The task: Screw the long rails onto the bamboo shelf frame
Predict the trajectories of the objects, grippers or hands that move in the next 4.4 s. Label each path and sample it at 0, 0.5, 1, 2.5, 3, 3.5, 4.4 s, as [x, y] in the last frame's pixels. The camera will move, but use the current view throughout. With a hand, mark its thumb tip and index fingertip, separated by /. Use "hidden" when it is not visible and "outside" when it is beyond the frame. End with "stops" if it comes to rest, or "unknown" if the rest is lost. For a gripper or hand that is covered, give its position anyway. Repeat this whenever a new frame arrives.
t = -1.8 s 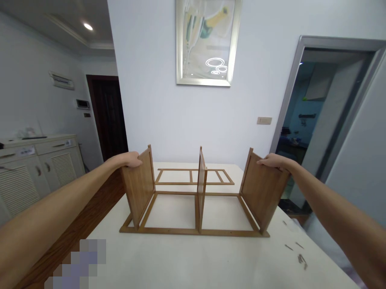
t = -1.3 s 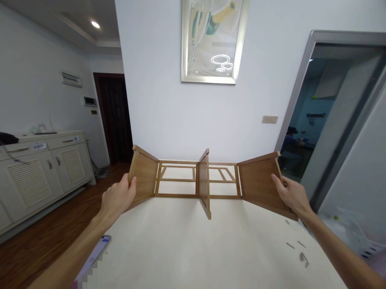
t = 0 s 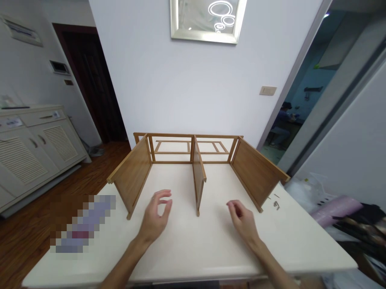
ladder-shaped bamboo rail frame: [189, 148] [189, 148] [189, 148] [188, 147] [189, 139] [187, 116] [181, 151]
left hand: [170, 202]/[170, 194] [200, 218]/[195, 194] [200, 228]/[202, 206] [188, 155]/[188, 154] [190, 136]/[188, 137] [186, 112]/[183, 115] [171, 159]/[184, 159]
right hand: [230, 204]/[229, 207] [204, 219]/[204, 221] [201, 222]/[200, 227] [200, 206]/[201, 201] [200, 205]/[201, 199] unknown

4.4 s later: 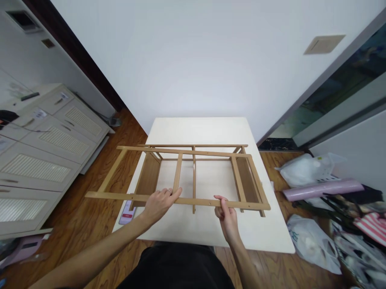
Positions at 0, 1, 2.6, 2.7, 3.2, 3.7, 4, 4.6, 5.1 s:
ladder-shaped bamboo rail frame: [178, 175] [182, 191] [182, 183] [183, 181] [184, 178] [185, 207] [188, 215] [190, 206] [191, 202]
left hand: [168, 194]/[180, 189] [170, 241]/[177, 235] [133, 182]/[127, 174] [133, 181]/[126, 174] [130, 178]/[128, 176] [108, 217]/[100, 209] [120, 227]/[114, 222] [135, 212]/[130, 209] [143, 206]/[133, 203]
right hand: [226, 201]/[214, 196] [220, 228]/[220, 229] [256, 184]/[259, 183] [257, 182]/[261, 181] [253, 182]/[259, 186] [275, 220]/[282, 211] [265, 230]/[272, 219] [255, 219]/[259, 208] [253, 213]/[260, 206]

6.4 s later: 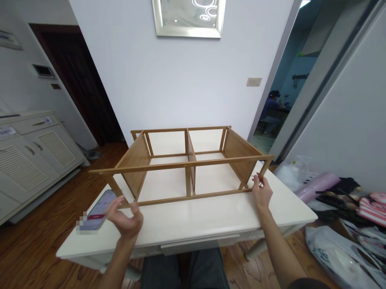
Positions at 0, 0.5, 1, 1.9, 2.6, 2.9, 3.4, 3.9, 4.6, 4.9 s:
ladder-shaped bamboo rail frame: [188, 181] [197, 177] [181, 140] [181, 170] [194, 177] [193, 179] stops
left hand: [137, 199]/[123, 197] [206, 162]/[199, 157] [128, 108]/[131, 127] [106, 193]/[97, 193] unknown
right hand: [255, 173]/[256, 173] [303, 142]/[299, 142] [250, 163]/[240, 153] [220, 149]/[226, 145] [221, 159]/[228, 155] [221, 163]/[227, 158] [221, 163]/[223, 153] [202, 183]/[202, 179] [195, 188]/[196, 188] [197, 186]/[198, 187]

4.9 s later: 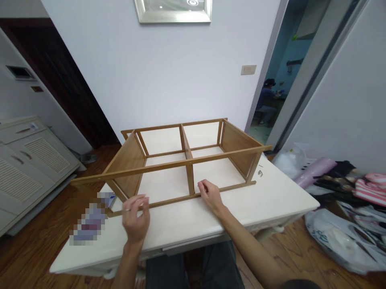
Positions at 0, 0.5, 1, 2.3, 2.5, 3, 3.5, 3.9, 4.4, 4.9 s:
small metal screw: hidden hidden hidden hidden hidden hidden [263, 181] [264, 182] [248, 193] [238, 195]
left hand: [147, 198]/[145, 195] [172, 192]/[173, 201] [185, 196]/[182, 189] unknown
right hand: [196, 183]/[198, 184] [225, 192]/[226, 199] [255, 183]/[254, 180] [263, 174]/[265, 172] [261, 175]/[264, 173] [260, 178]/[262, 175] [264, 181]/[264, 179] [264, 181]/[263, 184] [260, 186]/[255, 188] unknown

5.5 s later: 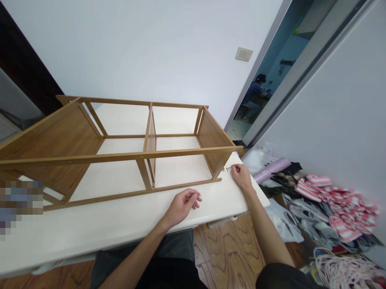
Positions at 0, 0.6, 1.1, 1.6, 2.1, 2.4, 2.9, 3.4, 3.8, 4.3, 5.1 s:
small metal screw: [198, 193] [190, 196] [153, 200] [133, 200] [134, 202] [134, 202] [136, 204] [137, 204] [138, 204] [139, 206] [149, 195]
small hex key: [229, 168] [205, 179] [168, 196] [160, 196] [152, 197] [143, 205] [138, 205] [139, 205] [140, 204] [139, 213] [149, 206]
left hand: [199, 193]/[199, 196] [189, 196]/[191, 194] [151, 201]/[152, 201] [133, 200]/[134, 199] [132, 204]/[136, 202] [132, 204]/[136, 202] [133, 205]/[139, 203] [133, 204]/[139, 202] [133, 206]/[139, 203] [135, 207]/[139, 205] [146, 198]/[150, 196]
right hand: [229, 165]/[232, 161] [230, 171]/[230, 172] [166, 201]/[163, 190] [143, 202]/[145, 200] [152, 201]/[148, 196] [148, 203]/[143, 203] [141, 208]/[136, 207] [141, 207]/[136, 207] [142, 207]/[137, 207] [140, 208]/[139, 208] [149, 195]/[148, 201]

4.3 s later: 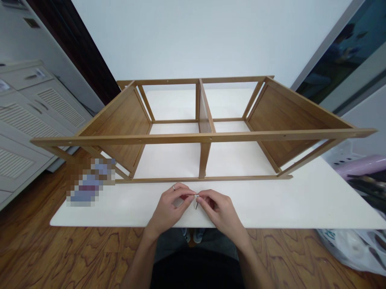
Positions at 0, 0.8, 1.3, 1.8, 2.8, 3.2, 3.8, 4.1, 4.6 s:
small metal screw: [196, 195] [210, 187] hidden hidden [225, 157] [224, 149] [218, 147] stops
small hex key: [197, 203] [212, 199] hidden hidden hidden hidden hidden hidden hidden
left hand: [192, 196]/[196, 195] [208, 189]/[210, 188] [216, 194]/[219, 193] [213, 203]/[211, 202] [200, 147]/[198, 140] [206, 143]/[203, 140] [206, 143]/[203, 141] [206, 144]/[205, 142] [206, 146]/[207, 144]
right hand: [198, 198]/[196, 198] [213, 187]/[207, 193] [221, 185]/[214, 202] [215, 194]/[211, 213] [230, 161]/[233, 179] [222, 157]/[228, 171] [214, 152]/[221, 165] [214, 152]/[216, 164] [222, 152]/[213, 160]

